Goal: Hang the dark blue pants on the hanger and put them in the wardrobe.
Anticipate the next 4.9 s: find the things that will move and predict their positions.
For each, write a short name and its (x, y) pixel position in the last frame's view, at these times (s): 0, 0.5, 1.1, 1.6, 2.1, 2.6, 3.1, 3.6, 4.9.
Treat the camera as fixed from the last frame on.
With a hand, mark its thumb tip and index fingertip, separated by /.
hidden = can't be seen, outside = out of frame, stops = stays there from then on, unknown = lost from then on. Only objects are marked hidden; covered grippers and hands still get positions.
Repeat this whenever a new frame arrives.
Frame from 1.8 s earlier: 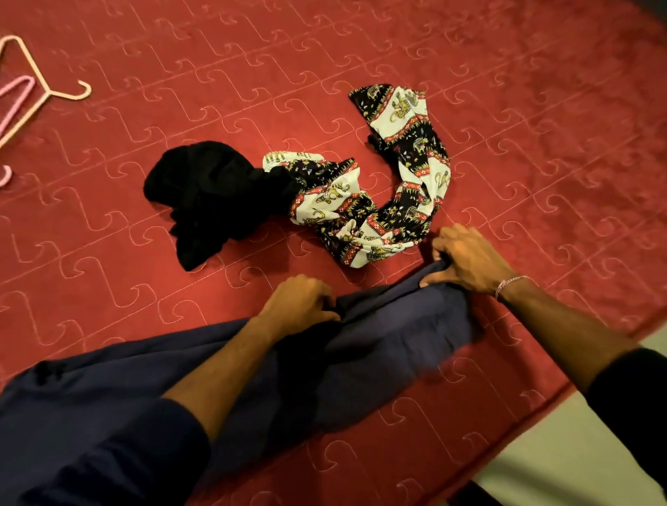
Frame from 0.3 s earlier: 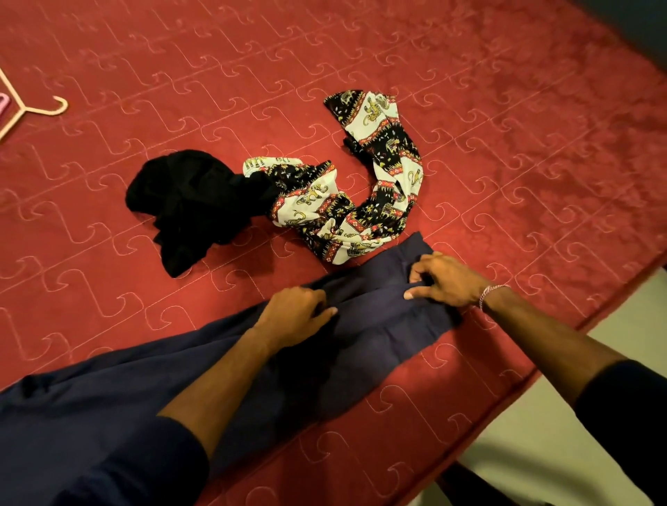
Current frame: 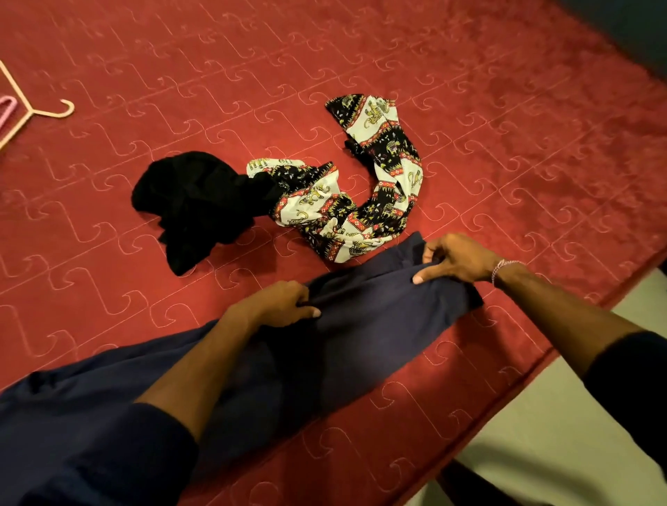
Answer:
dark blue pants: (245, 381) (235, 387) (219, 389) (231, 387) (226, 387) (223, 380) (222, 377) (236, 358) (233, 371)
left hand: (317, 311)/(298, 310) (287, 288)/(271, 289) (182, 341)/(160, 347) (45, 401)/(50, 380) outside outside outside outside (14, 341)/outside
right hand: (416, 282)/(431, 271) (400, 252)/(419, 232) (270, 309)/(280, 298) (67, 396)/(77, 377) outside/(16, 391) (14, 366)/(21, 363) (15, 356)/(27, 355) outside outside

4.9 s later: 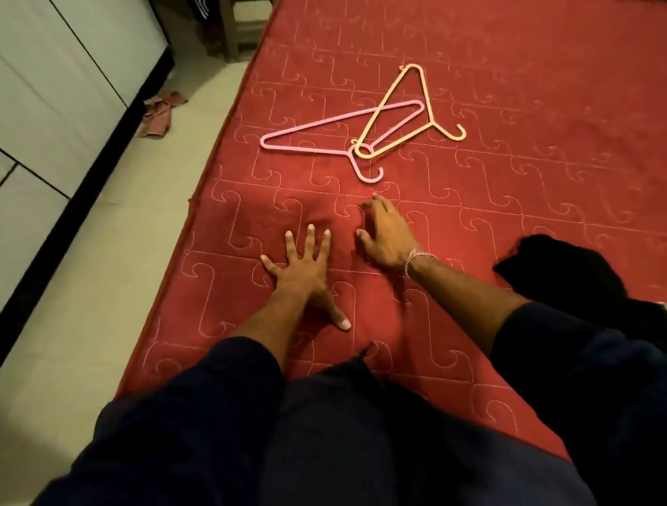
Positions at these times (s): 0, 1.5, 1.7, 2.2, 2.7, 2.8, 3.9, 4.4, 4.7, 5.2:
dark blue pants: (417, 449) (417, 449) (417, 449) (441, 456) (412, 443) (405, 440) (518, 485) (487, 460) (472, 456) (513, 479)
pink plastic hanger: (347, 134) (308, 317) (328, 353) (352, 438) (357, 297) (351, 287) stops
left hand: (351, 328)/(325, 230) (235, 338)/(274, 350) (278, 407)/(292, 391) (151, 453)/(109, 452) (138, 472)/(89, 481) (141, 464)/(93, 473) (394, 479)/outside outside/(457, 431) outside/(481, 451) outside/(502, 468)
right hand: (359, 232)/(368, 205) (383, 340)/(395, 315) (400, 373)/(433, 335) (433, 416)/(403, 438) (423, 357)/(386, 343) (384, 355)/(354, 351) outside outside outside outside

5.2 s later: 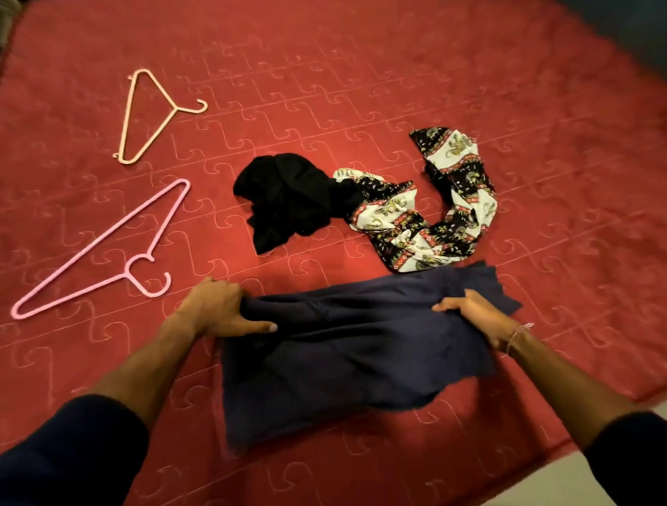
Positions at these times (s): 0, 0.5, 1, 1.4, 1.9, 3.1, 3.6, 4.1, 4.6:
dark blue pants: (360, 344) (375, 338) (368, 339) (288, 359) (125, 428) (130, 425) (124, 431) (84, 436) (124, 425)
left hand: (275, 325)/(232, 313) (273, 304)/(231, 292) (252, 317)/(249, 341) (158, 341)/(157, 352) (9, 419)/outside (33, 441)/(32, 464) (21, 468)/(30, 488) (14, 475)/(32, 499) (34, 443)/(21, 453)
right hand: (433, 311)/(426, 304) (454, 293)/(463, 289) (450, 294)/(472, 302) (394, 308)/(409, 292) (273, 336)/(321, 304) (269, 310)/(291, 287) (83, 409)/(101, 373) (11, 385)/(26, 368) (147, 394)/(176, 338)

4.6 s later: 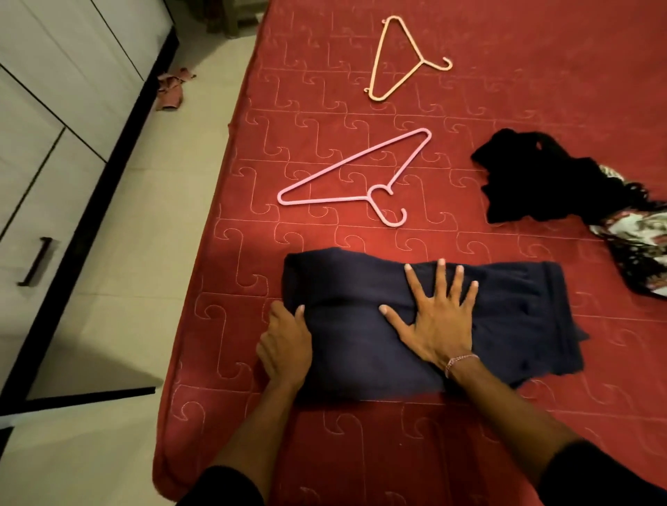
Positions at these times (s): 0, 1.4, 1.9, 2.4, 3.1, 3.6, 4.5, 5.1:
dark blue pants: (422, 323) (417, 328) (438, 332) (474, 337) (476, 325) (471, 324) (526, 319) (517, 327)
pink plastic hanger: (363, 177) (365, 219) (399, 296) (397, 295) (362, 305) (360, 305) (441, 296) (428, 305)
left hand: (300, 306)/(281, 310) (298, 294)/(297, 305) (346, 286)/(349, 286) (391, 272)/(413, 286) (346, 292)/(369, 305) (357, 293)/(367, 308) (432, 273)/(435, 288) (415, 282)/(419, 301)
right hand: (389, 307)/(414, 269) (459, 178)/(444, 179) (453, 252)/(455, 260) (439, 273)/(418, 255) (401, 312)/(406, 295) (413, 293)/(412, 306) (594, 279)/(575, 270) (576, 297)/(601, 288)

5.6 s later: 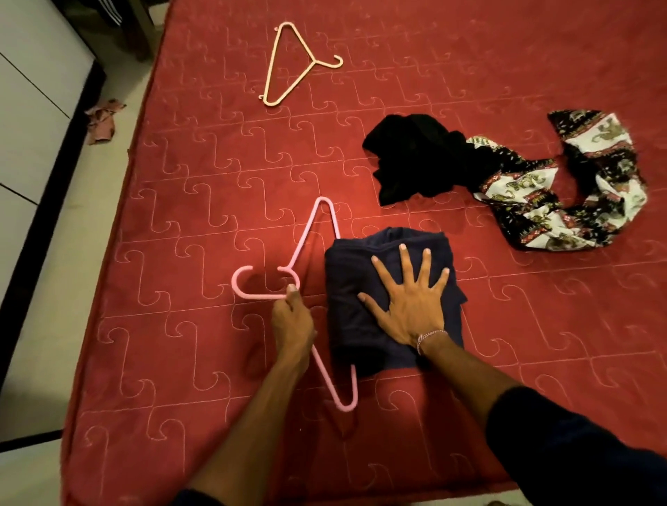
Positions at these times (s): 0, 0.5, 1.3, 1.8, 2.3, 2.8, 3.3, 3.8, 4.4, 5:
pink plastic hanger: (316, 297) (317, 280) hidden hidden hidden hidden hidden hidden hidden hidden
right hand: (363, 294)/(379, 259) (362, 231)/(373, 202) unknown

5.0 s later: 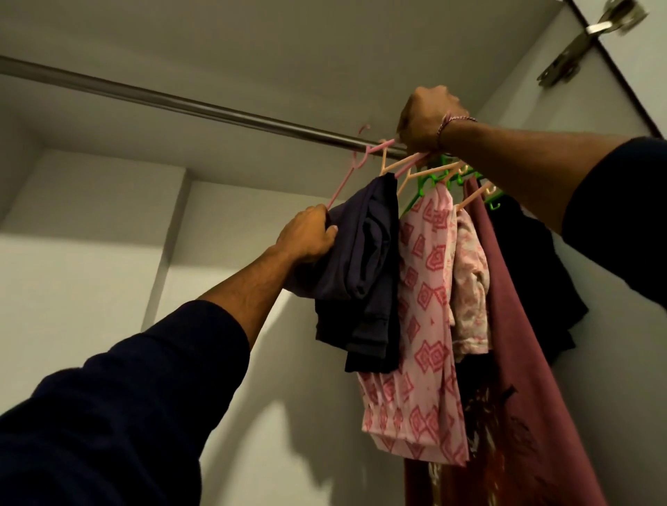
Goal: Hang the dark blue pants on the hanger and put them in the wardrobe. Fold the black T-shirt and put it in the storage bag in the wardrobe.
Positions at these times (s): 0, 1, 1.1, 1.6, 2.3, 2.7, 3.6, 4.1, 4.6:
dark blue pants: (354, 271) (356, 299) (356, 291) (371, 294) hidden hidden hidden hidden hidden
pink plastic hanger: (365, 167) (361, 189) (362, 185) (394, 170) hidden hidden hidden hidden hidden
left hand: (335, 225)/(325, 221) (369, 284)/(357, 274) (379, 303)/(364, 287) outside unknown
right hand: (409, 130)/(405, 125) (441, 168)/(434, 160) (451, 190)/(444, 170) outside unknown

